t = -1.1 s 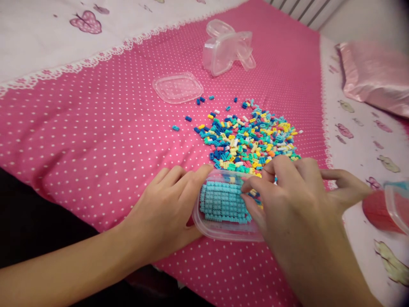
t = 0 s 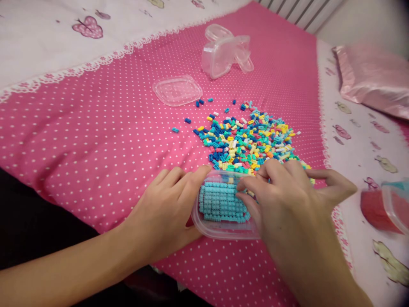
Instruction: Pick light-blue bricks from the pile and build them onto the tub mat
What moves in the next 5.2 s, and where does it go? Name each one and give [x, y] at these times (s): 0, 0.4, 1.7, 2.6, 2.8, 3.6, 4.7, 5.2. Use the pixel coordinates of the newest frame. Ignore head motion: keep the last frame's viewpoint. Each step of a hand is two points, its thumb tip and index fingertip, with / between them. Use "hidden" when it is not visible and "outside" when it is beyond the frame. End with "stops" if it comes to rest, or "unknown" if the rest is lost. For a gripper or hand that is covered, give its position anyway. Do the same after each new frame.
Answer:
clear plastic tub with light-blue brick mat: [229, 206] [229, 205] [219, 203] [213, 196] [215, 193] hidden [235, 210] [235, 212]
small light-blue brick: hidden hidden hidden hidden hidden hidden [302, 134] [236, 207]
left hand: [204, 213]/[210, 174] [205, 213]/[210, 173] [188, 207]/[203, 169] [188, 203]/[202, 161] [191, 197]/[206, 158] unknown
right hand: [255, 184]/[247, 193] [249, 188]/[237, 199] [383, 152]/[316, 189] [315, 145]/[304, 152] [297, 136]/[289, 139] [275, 132]/[278, 124] [295, 132]/[299, 134] [245, 209]/[234, 215]

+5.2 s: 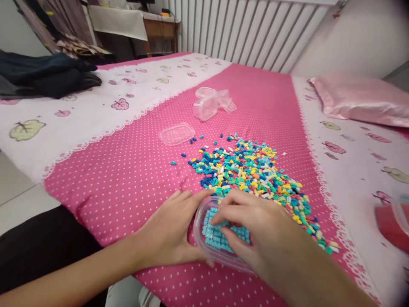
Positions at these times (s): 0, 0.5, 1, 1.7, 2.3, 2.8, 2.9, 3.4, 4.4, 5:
clear plastic tub with light-blue brick mat: [224, 234] [219, 236] [217, 235] [216, 235] [219, 237] [220, 238] [219, 238] [220, 237] [232, 241] [229, 240]
left hand: [217, 261]/[212, 199] [221, 260]/[213, 199] [221, 270]/[215, 200] [221, 266]/[216, 201] [220, 268]/[217, 200] [220, 264]/[216, 200] [221, 265]/[216, 200] [221, 264]/[217, 200] [220, 261]/[216, 202] [219, 256]/[217, 204]
right hand: [224, 227]/[215, 232] [217, 227]/[213, 227] [223, 221]/[218, 229] [225, 228]/[215, 230] [227, 221]/[212, 230] [218, 211]/[216, 229] [220, 212]/[216, 229] [220, 211]/[213, 225] [244, 225]/[226, 226] [235, 225]/[232, 233]

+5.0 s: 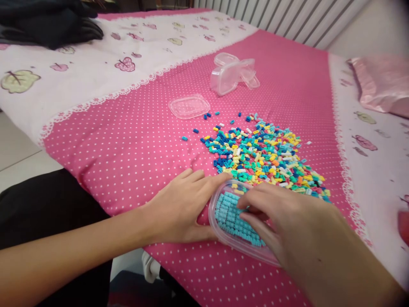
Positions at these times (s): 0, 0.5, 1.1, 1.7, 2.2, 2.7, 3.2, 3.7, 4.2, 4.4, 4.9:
clear plastic tub with light-blue brick mat: [243, 222] [238, 220] [235, 219] [235, 220] [235, 220] [235, 220] [235, 220] [234, 222] [234, 222] [235, 221] [246, 215]
left hand: [229, 236]/[232, 184] [230, 237]/[230, 185] [229, 235]/[230, 185] [229, 236]/[230, 184] [229, 235]/[231, 184] [230, 235]/[232, 185] [230, 235]/[231, 186] [229, 232]/[229, 188] [228, 232]/[230, 188] [228, 232]/[230, 185] [221, 223]/[228, 181]
right hand: [251, 208]/[247, 216] [249, 209]/[244, 216] [249, 207]/[233, 209] [248, 207]/[235, 210] [250, 209]/[235, 211] [246, 212]/[231, 213] [247, 212]/[230, 217] [242, 214]/[226, 223] [243, 212]/[224, 218] [248, 210]/[229, 217] [282, 144]/[272, 139]

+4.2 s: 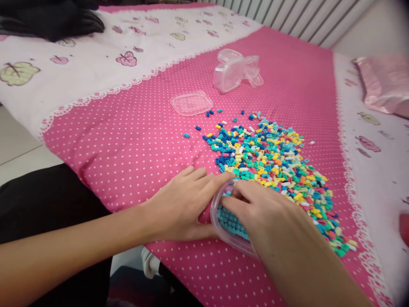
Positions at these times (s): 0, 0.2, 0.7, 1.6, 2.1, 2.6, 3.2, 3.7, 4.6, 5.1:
clear plastic tub with light-blue brick mat: [236, 220] [237, 219] [248, 214] [246, 210] [247, 210] [247, 211] [247, 212] [244, 215] stops
small light-blue brick: hidden hidden hidden hidden hidden [262, 142] [271, 149] [249, 199] [240, 198] [240, 198]
left hand: [230, 229]/[233, 186] [230, 230]/[232, 183] [223, 221]/[231, 178] [225, 218]/[232, 178] [225, 219]/[233, 179] [225, 220]/[233, 177] [225, 221]/[232, 178] [231, 225]/[231, 180] stops
right hand: [246, 210]/[226, 216] [252, 208]/[231, 215] [286, 143]/[276, 137] [252, 150]/[250, 142] [249, 153]/[245, 149] [262, 146]/[258, 145] [276, 153]/[268, 152] [268, 211]/[249, 201] [258, 209]/[240, 203] [259, 207]/[240, 201]

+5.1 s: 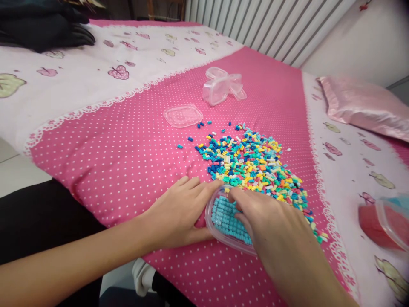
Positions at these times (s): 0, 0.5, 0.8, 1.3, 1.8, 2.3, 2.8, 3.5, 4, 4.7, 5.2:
clear plastic tub with light-blue brick mat: [234, 220] [234, 220] [233, 219] [233, 219] [242, 220] [241, 218] stops
small light-blue brick: hidden hidden hidden hidden hidden hidden hidden hidden [239, 165] [251, 176] [250, 207]
left hand: [225, 232]/[223, 189] [225, 232]/[224, 190] [226, 233]/[224, 190] [225, 233]/[224, 191] [222, 228]/[224, 189] [223, 230]/[223, 188] [223, 229]/[224, 188] [223, 230]/[224, 188] [224, 229]/[225, 188] [219, 226]/[223, 189] [220, 224]/[222, 188]
right hand: [249, 211]/[232, 207] [246, 213]/[230, 207] [248, 212]/[231, 207] [246, 213]/[231, 208] [258, 159]/[241, 155] [242, 162]/[232, 158] [242, 164]/[237, 156] [244, 162]/[242, 164] [241, 168]/[237, 166] [256, 178]/[243, 174] [258, 208]/[250, 214]

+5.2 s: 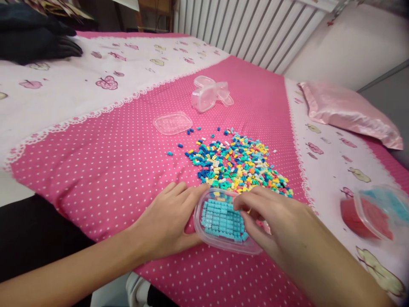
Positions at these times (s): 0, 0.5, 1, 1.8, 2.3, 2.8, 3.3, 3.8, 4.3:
small light-blue brick: [238, 211] [233, 211] [231, 210] [233, 213] [232, 215] [230, 216] [231, 217] [226, 216] hidden
right hand: [245, 211]/[238, 218] [244, 212]/[235, 218] [246, 215]/[231, 212] [247, 220]/[238, 226] [243, 215]/[234, 217] [237, 214]/[229, 215] [239, 214]/[230, 213] [237, 212]/[228, 218] [241, 177]/[243, 181]

